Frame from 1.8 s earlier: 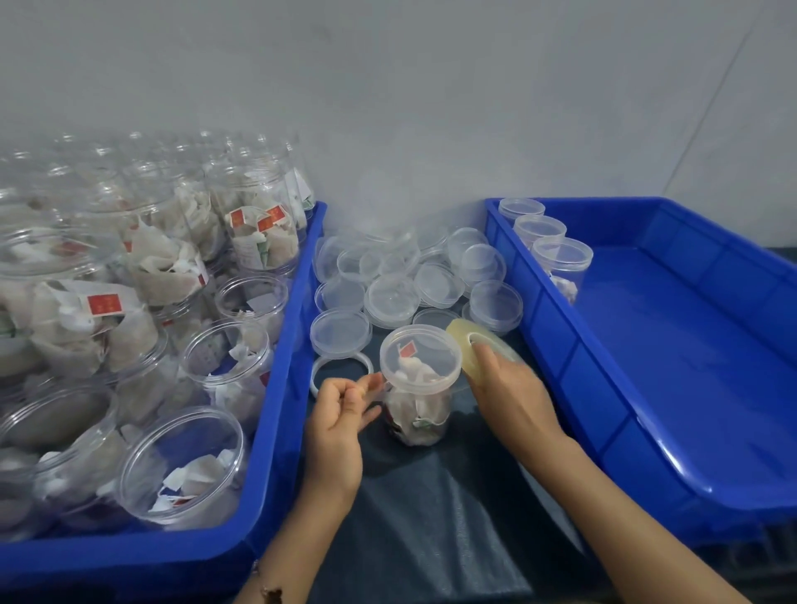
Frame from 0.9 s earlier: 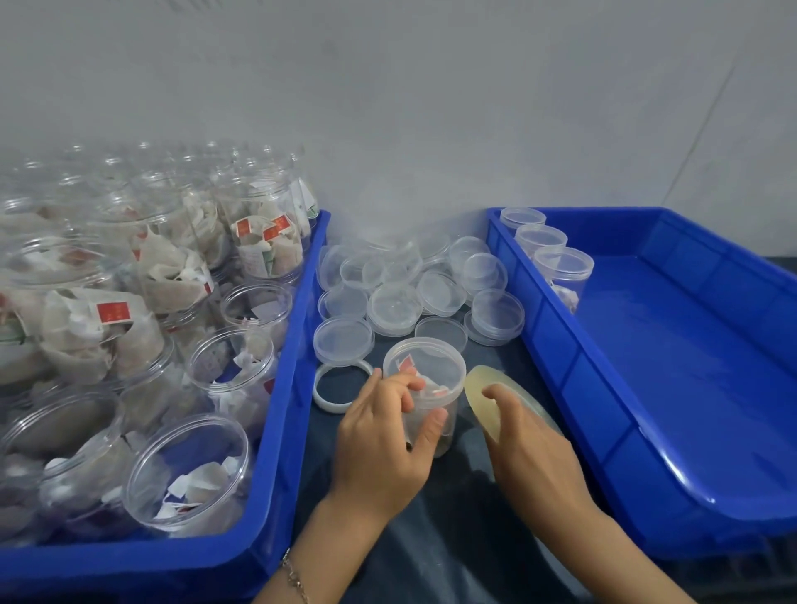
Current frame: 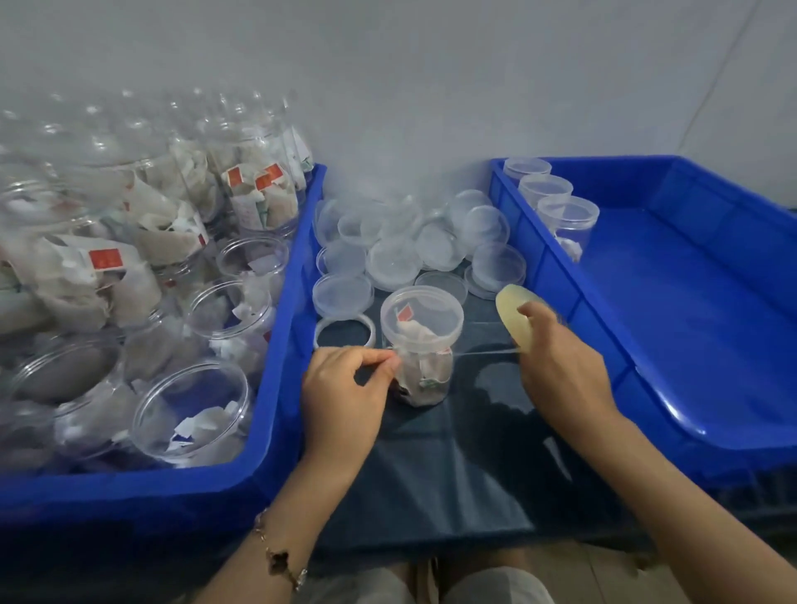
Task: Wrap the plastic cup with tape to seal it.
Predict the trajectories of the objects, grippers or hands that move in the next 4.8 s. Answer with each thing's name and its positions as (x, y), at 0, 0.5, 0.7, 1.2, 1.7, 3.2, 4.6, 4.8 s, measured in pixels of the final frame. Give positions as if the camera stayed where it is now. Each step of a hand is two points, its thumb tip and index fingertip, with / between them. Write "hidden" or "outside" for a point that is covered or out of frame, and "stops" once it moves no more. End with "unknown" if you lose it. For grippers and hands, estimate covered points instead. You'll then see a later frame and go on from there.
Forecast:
clear plastic cup of tea bags: (422, 345) (422, 345) (422, 345) (422, 345) (422, 345) (407, 350) (415, 364) (397, 356)
roll of clear tape: (526, 321) (519, 314) (515, 311) (513, 311) (508, 313) (474, 345) (445, 291) (450, 297)
left hand: (395, 360)/(391, 357) (395, 350)/(392, 345) (398, 350)/(393, 342) (394, 343)/(387, 335) (390, 313)/(370, 291) (415, 339)/(446, 296) (446, 360)/(458, 315) (428, 352)/(474, 340)
right hand: (538, 349)/(527, 305) (527, 355)/(523, 306) (520, 349)/(516, 304) (520, 352)/(516, 305) (515, 341)/(511, 305) (475, 379)/(460, 331) (447, 316)/(440, 309) (443, 323)/(441, 308)

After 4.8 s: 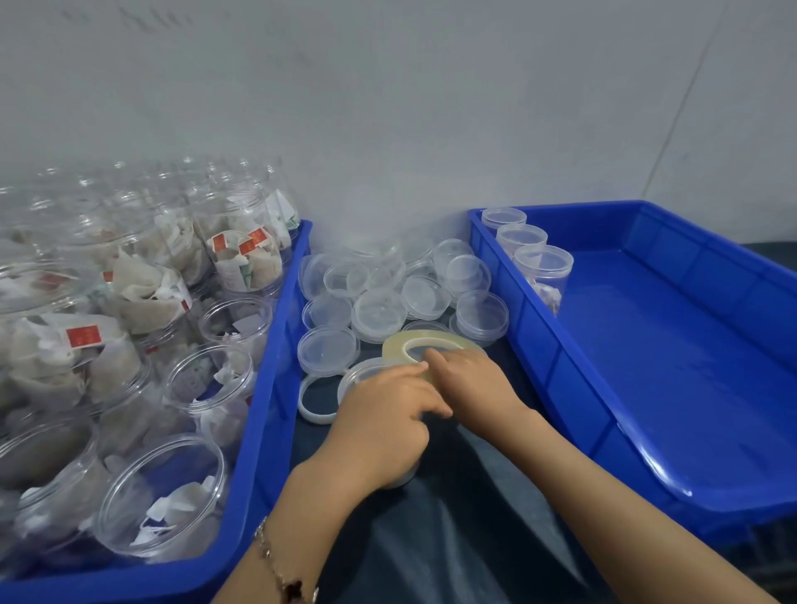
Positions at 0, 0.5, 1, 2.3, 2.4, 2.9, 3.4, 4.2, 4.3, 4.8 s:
clear plastic cup of tea bags: (380, 417) (386, 422) (384, 427) (359, 418) (356, 418) (356, 422) (352, 416) (360, 406) stops
roll of clear tape: (432, 351) (433, 349) (404, 341) (460, 368) (468, 375) (460, 347) (389, 335) (437, 353) (433, 349) (402, 350)
left hand: (410, 414)/(456, 399) (427, 395)/(388, 337) (422, 413)/(397, 369) (378, 408)/(379, 343) (379, 407)/(378, 341) (385, 403)/(383, 341) (390, 402)/(386, 343) (393, 423)/(393, 387) (389, 417)/(393, 385) (404, 401)/(387, 373)
right hand: (427, 378)/(424, 363) (437, 368)/(424, 356) (409, 384)/(407, 368) (471, 382)/(463, 379) (480, 382)/(473, 391) (479, 362)/(473, 371) (421, 367)/(409, 351) (446, 379)/(443, 369) (446, 375)/(438, 365) (413, 390)/(410, 369)

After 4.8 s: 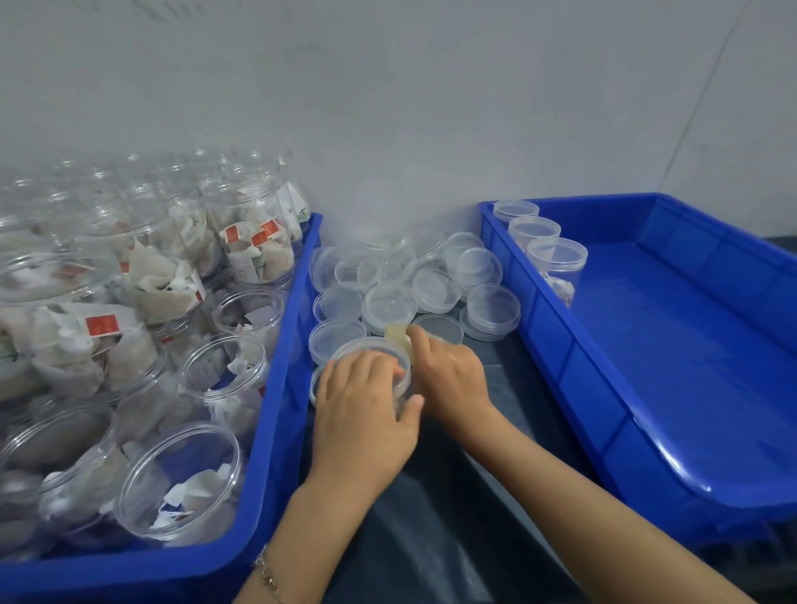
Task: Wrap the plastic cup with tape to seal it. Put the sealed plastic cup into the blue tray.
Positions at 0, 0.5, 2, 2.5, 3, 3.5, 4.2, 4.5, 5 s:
clear plastic cup of tea bags: (372, 395) (375, 395) (377, 393) (380, 392) (381, 396) (382, 400) (623, 242) (598, 307) (582, 304)
roll of clear tape: (413, 341) (440, 351) (432, 345) (422, 276) (478, 374) (480, 380) stops
left hand: (416, 392)/(399, 364) (435, 374)/(397, 325) (411, 368)/(394, 338) (413, 384)/(398, 362) (419, 372)/(400, 356) (369, 362)/(322, 346) (600, 233)/(582, 208) (609, 333)/(586, 295) (590, 344)/(573, 315)
right hand: (424, 382)/(422, 361) (426, 369)/(413, 308) (410, 355)/(396, 332) (415, 272)/(409, 233) (431, 397)/(437, 363) (386, 431)/(409, 326) (616, 261)/(647, 191) (590, 323)/(617, 283) (581, 353)/(552, 343)

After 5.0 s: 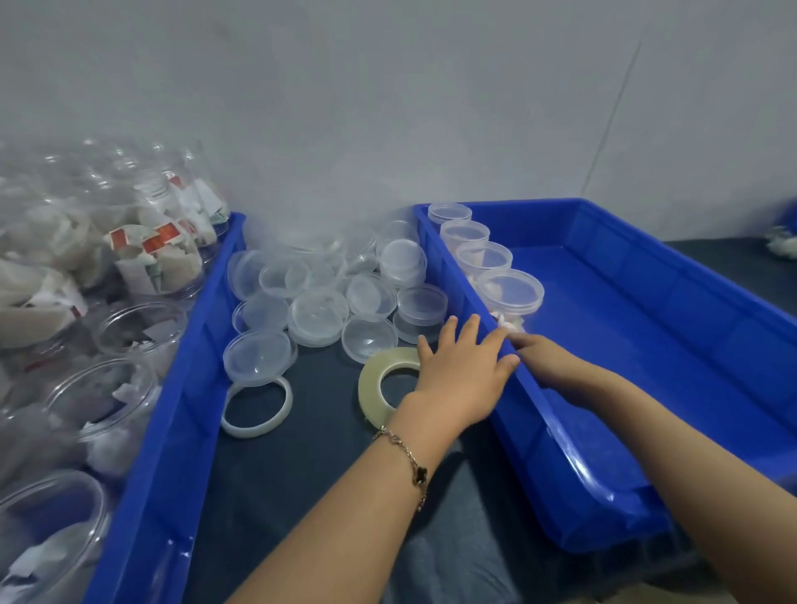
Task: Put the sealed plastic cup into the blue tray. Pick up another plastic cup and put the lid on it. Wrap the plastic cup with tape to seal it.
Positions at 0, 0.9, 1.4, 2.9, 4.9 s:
clear plastic cup of tea bags: hidden outside outside (334, 400) (325, 408)
translucent round plastic lid: (369, 339) (369, 339) (369, 339) (365, 334) (281, 381)
left hand: (511, 352)/(498, 322) outside outside (365, 421)/(290, 392) (349, 419)/(300, 387)
right hand: (506, 359)/(479, 351) (75, 355)/(39, 335) outside (347, 363)/(352, 356) (223, 420)/(217, 362)

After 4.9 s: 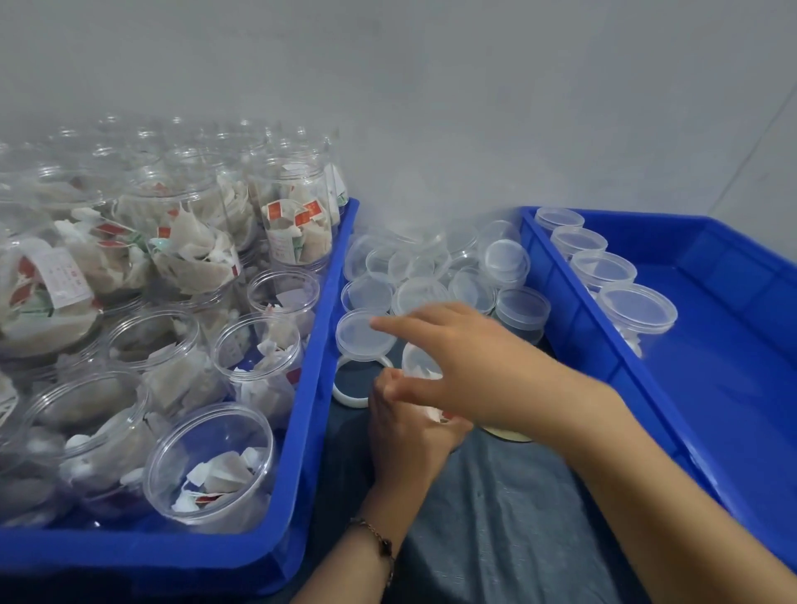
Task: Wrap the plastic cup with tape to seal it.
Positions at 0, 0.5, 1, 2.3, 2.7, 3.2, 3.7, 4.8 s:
roll of clear tape: (513, 415) (513, 415) (513, 415) (549, 463) (548, 458) (542, 445) (575, 378) (558, 365)
left hand: (459, 407)/(413, 368) (452, 406)/(397, 361) (471, 412)/(409, 366) (514, 466)/(518, 444) (500, 478)/(490, 486) (466, 447)/(453, 463) (423, 416)/(413, 429) (424, 399)/(414, 410)
right hand: (378, 386)/(367, 332) (392, 359)/(400, 333) (417, 340)/(409, 322) (522, 488)/(537, 483) (495, 484)/(507, 444) (528, 471)/(531, 458) (564, 433)/(577, 428) (544, 409)/(560, 407)

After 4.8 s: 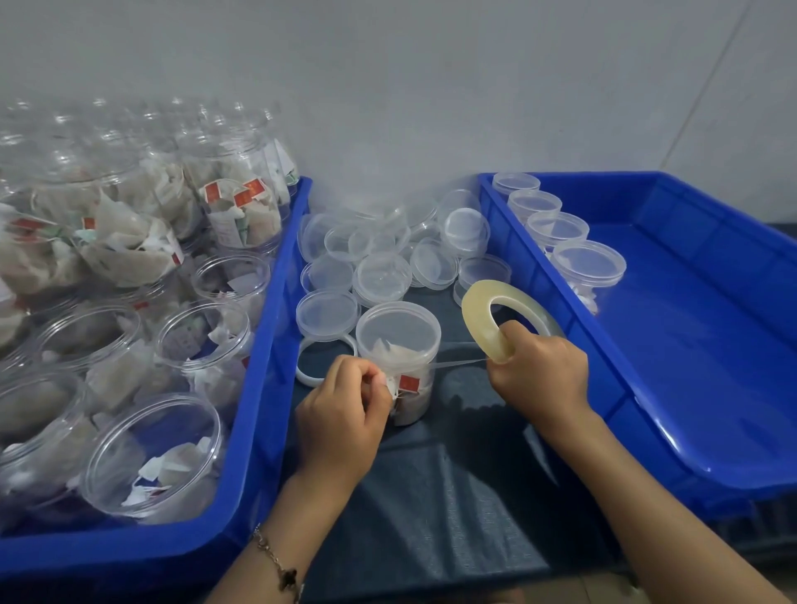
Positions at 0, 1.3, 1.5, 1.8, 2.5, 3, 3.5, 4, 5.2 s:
roll of clear tape: (512, 325) (513, 393) (519, 370) (519, 342) (514, 318) (494, 313) (496, 323) (492, 317) (471, 311)
left hand: (378, 370)/(372, 382) (386, 375)/(380, 386) (391, 377)/(383, 389) (389, 370)/(381, 385) (387, 371)/(379, 389) (390, 376)/(377, 381) (400, 340)/(384, 297) (460, 358)/(424, 287) (454, 339)/(420, 292)
right hand: (504, 370)/(516, 365) (502, 436)/(514, 439) (514, 418)/(526, 415) (514, 390)/(523, 384) (512, 359)/(517, 357) (488, 326)/(492, 326) (491, 337)/(496, 329) (488, 335)/(490, 325) (475, 335)/(476, 313)

